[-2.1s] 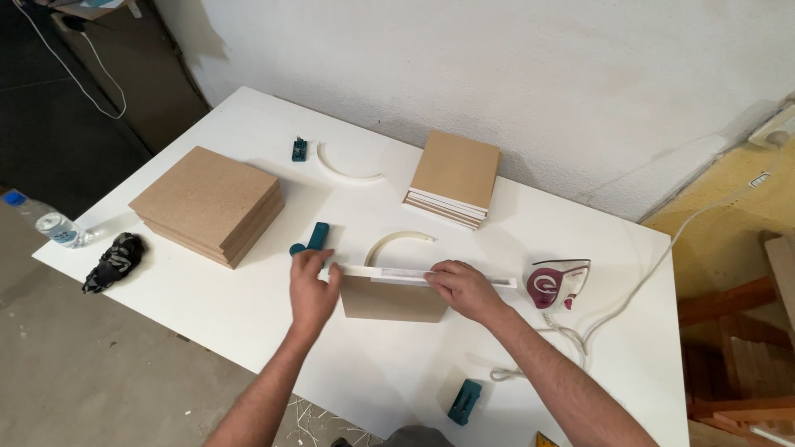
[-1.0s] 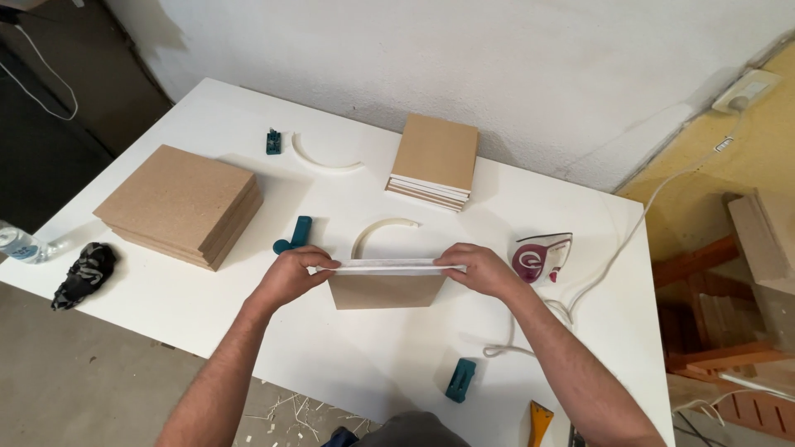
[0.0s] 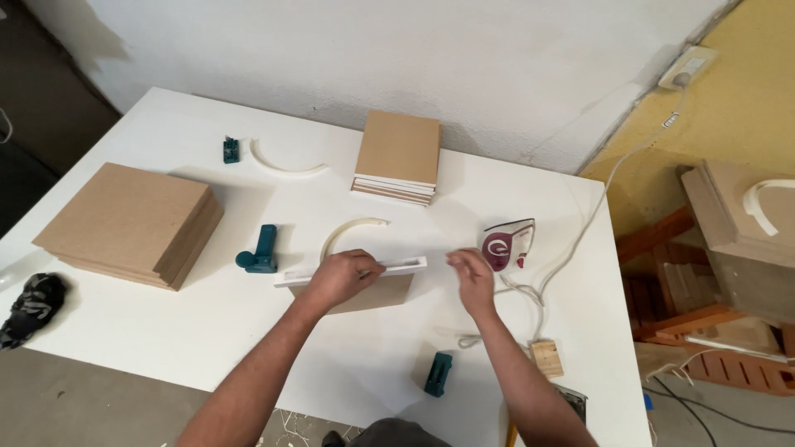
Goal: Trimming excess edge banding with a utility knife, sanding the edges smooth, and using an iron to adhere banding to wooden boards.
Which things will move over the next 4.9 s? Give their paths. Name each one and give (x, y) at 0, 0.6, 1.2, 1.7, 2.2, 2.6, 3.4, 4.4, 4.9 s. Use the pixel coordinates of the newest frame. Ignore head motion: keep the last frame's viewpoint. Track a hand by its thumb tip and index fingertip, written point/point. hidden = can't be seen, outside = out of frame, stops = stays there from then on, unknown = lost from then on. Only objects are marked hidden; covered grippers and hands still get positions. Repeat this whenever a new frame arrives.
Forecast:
MDF board with white edge banding: (366, 292) (370, 290) (363, 295) (368, 294) (369, 297) (353, 295) (335, 301) (318, 309) (339, 297)
white paper strip: (353, 271) (352, 271) (354, 271) (358, 272) (364, 273) (351, 275) (331, 278) stops
purple and white clothes iron: (507, 246) (493, 230) (447, 269) (435, 265) (434, 270) (425, 268) (356, 280) (280, 281) (359, 271)
left hand: (376, 277)/(382, 274) (372, 280)/(376, 271) (375, 278)/(376, 268) (378, 279)/(377, 269) (375, 280)/(374, 272) (321, 285)/(328, 279) (307, 293)/(302, 280) (312, 286)/(307, 276) (308, 292)/(303, 283)
right hand: (450, 268)/(449, 257) (493, 238)/(501, 237) (432, 253)/(458, 252) (420, 251)/(446, 245) (419, 253)/(445, 248) (411, 255)/(437, 249) (343, 269)/(374, 253) (267, 271)/(305, 253) (348, 262)/(381, 246)

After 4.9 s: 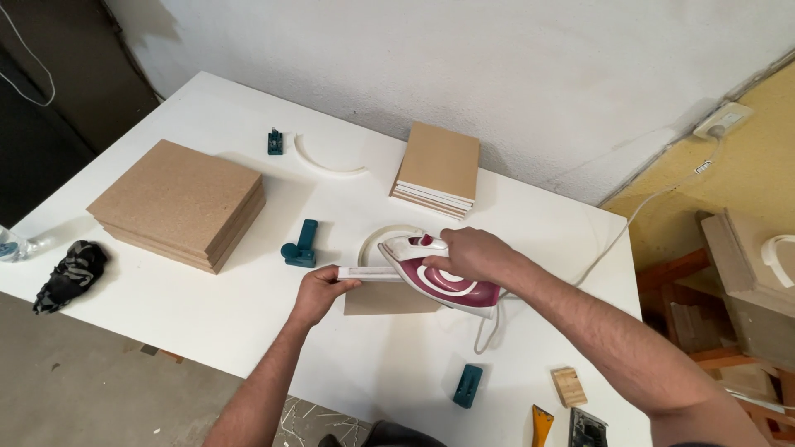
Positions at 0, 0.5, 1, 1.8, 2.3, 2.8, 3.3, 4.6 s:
MDF board with white edge banding: (385, 297) (403, 295) (398, 296) (369, 305) (367, 309) (379, 303) (401, 298) (376, 309)
white paper strip: (379, 273) (406, 275) (400, 276) hidden hidden (357, 278) (404, 278) hidden
purple and white clothes iron: (441, 272) (515, 276) (483, 274) (388, 275) (365, 276) (410, 277) (497, 279) (397, 285)
right hand: (424, 263)/(448, 252) (499, 264)/(520, 259) (467, 265)/(487, 255) (367, 266)/(393, 249) (339, 266)/(367, 251) (391, 268)/(416, 252) (482, 267)/(503, 258) (372, 275)/(397, 257)

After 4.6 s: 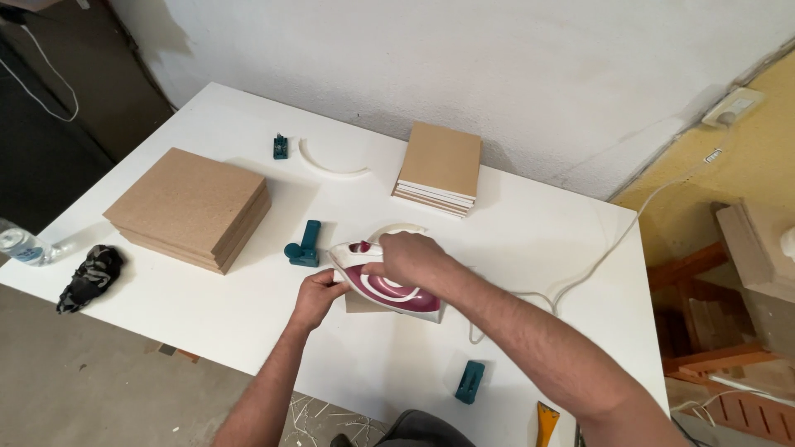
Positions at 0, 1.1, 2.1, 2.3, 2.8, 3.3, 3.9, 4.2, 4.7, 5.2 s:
MDF board with white edge banding: (373, 304) (402, 287) (404, 284) (408, 284) (406, 284) (407, 286) (404, 288) (396, 288) (404, 299) (387, 290)
white paper strip: hidden (402, 267) (485, 269) (474, 297) stops
purple and white clothes iron: (386, 278) (530, 252) stops
small wooden block: (573, 382) (573, 382) (573, 382) (573, 382) (571, 377) (556, 300) (473, 265) (426, 263) (349, 268) (409, 271)
left hand: (356, 284)/(351, 273) (353, 281)/(345, 267) (367, 286)/(358, 268) (377, 279)/(367, 269) (378, 276)/(370, 274) (378, 279)/(370, 277) (380, 286)/(370, 279) (380, 286)/(370, 280) (378, 293)/(371, 280) (382, 285)/(372, 278)
right hand: (361, 269)/(388, 251) (520, 268)/(531, 274) (514, 309)/(516, 315) (524, 325)/(522, 327) (569, 362)/(586, 368) (546, 313)/(554, 284) (471, 286)/(460, 256) (429, 286)/(421, 261) (351, 292)/(346, 259) (415, 289)/(406, 258)

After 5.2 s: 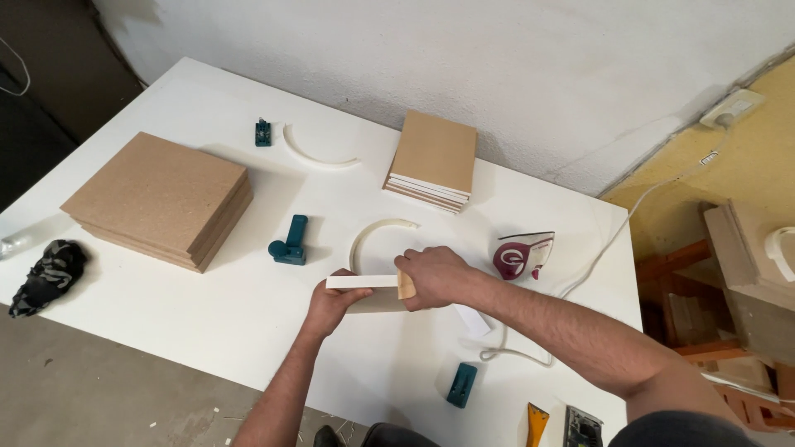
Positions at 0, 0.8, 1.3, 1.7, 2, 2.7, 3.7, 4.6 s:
MDF board with white edge banding: (379, 298) (398, 297) (387, 301) (390, 303) (376, 303) (400, 294) (392, 290) (386, 287)
small wooden block: (405, 283) (472, 276) (382, 280) (333, 284) (379, 285) (542, 329) (540, 350) (540, 350)
teal end cutter with round knob: (291, 242) (291, 242) (291, 242) (291, 242) (291, 242) (291, 242) (287, 242) (403, 223)
left hand: (374, 293)/(363, 285) (370, 293)/(359, 286) (372, 294)/(361, 286) (368, 294)/(362, 280) (371, 297)/(362, 288) (369, 288)/(360, 283) (285, 228)/(303, 231) (412, 236)/(402, 232)
right hand: (410, 301)/(400, 266) (473, 296)/(461, 264) (389, 300)/(378, 268) (336, 309)/(332, 268) (384, 304)/(379, 272) (523, 328)/(542, 319) (439, 289)/(441, 296) (441, 289)/(439, 286)

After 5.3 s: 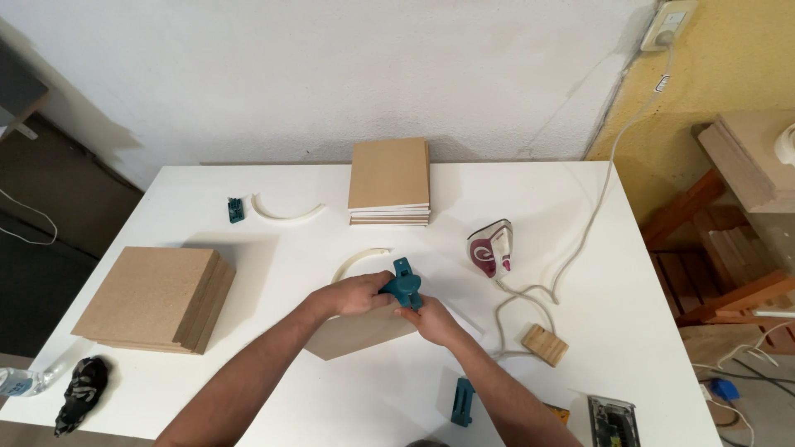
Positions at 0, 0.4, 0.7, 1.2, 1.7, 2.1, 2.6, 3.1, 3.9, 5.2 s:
MDF board with white edge banding: (358, 330) (357, 332) (353, 332) (358, 324) (362, 319) (350, 323) (343, 324) (339, 330) (338, 329) (327, 327)
teal end cutter with round knob: (400, 286) (404, 290) (402, 290) (419, 264) (465, 324) (429, 358) (354, 407) (323, 394) (323, 393) (339, 357)
left hand: (392, 296)/(389, 293) (391, 306)/(384, 294) (391, 305)/(383, 294) (385, 307)/(378, 254) (326, 319)/(320, 285) (291, 329)/(285, 296) (295, 323)/(288, 289) (294, 324)/(289, 293) (293, 330)/(288, 304) (310, 382)/(315, 366)
right hand: (399, 311)/(405, 313) (403, 307)/(415, 266) (408, 300)/(403, 284) (432, 288)/(442, 245) (493, 325)/(467, 302) (445, 334)/(410, 321) (353, 374)/(336, 404) (302, 433)/(313, 384) (307, 384)/(319, 378) (333, 348)/(327, 329)

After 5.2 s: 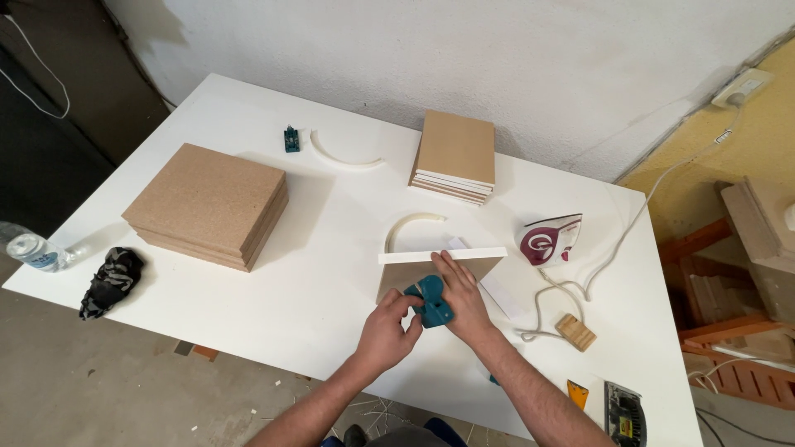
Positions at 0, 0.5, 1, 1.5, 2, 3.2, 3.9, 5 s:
teal end cutter with round knob: (430, 302) (428, 306) (427, 299) (428, 293) (428, 290) (397, 272) (394, 258) (391, 256)
left hand: (418, 316)/(424, 303) (415, 315)/(423, 311) (380, 341)/(380, 336) (305, 388)/(306, 397) (297, 372)/(288, 375) (397, 268)/(399, 262) (397, 277)/(399, 270) (400, 229)/(372, 238)
right hand: (432, 292)/(429, 274) (437, 295)/(434, 290) (432, 292)/(427, 271) (431, 294)/(424, 268) (436, 290)/(424, 259) (410, 294)/(413, 269) (403, 276)/(411, 253) (399, 278)/(408, 261)

